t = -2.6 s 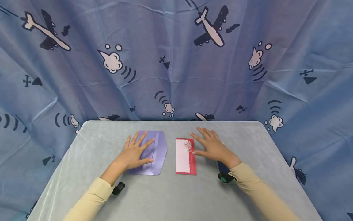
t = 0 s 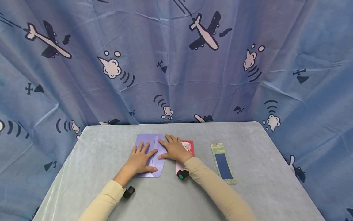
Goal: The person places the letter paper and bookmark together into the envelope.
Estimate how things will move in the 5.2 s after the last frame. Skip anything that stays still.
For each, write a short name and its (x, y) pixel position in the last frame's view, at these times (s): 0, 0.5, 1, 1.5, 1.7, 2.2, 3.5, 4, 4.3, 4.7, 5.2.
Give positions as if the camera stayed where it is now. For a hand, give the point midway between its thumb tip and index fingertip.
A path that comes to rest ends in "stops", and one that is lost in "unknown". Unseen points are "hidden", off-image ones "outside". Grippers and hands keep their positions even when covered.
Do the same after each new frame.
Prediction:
left hand: (163, 159) (162, 156) (160, 150) (160, 152) stops

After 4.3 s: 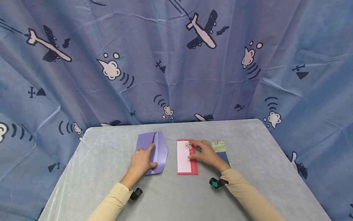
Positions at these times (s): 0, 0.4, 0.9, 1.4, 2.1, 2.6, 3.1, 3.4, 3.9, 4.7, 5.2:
red and white letter card: (187, 157) (187, 157) (187, 157) (187, 157) (186, 156) (187, 156) (183, 152) (178, 149) (171, 146) (164, 148) (162, 148)
right hand: (194, 149) (193, 151) (193, 151) (193, 150) (195, 147) (196, 146) (193, 142) (188, 139) (180, 136) (174, 139) (171, 139)

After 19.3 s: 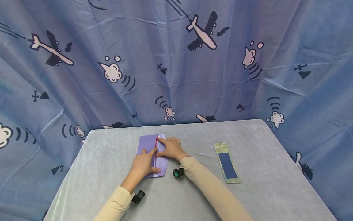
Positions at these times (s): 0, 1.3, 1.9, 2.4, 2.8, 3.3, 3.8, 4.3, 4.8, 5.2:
right hand: (163, 147) (163, 147) (163, 147) (164, 146) (168, 144) (184, 146) (211, 146) (226, 148) stops

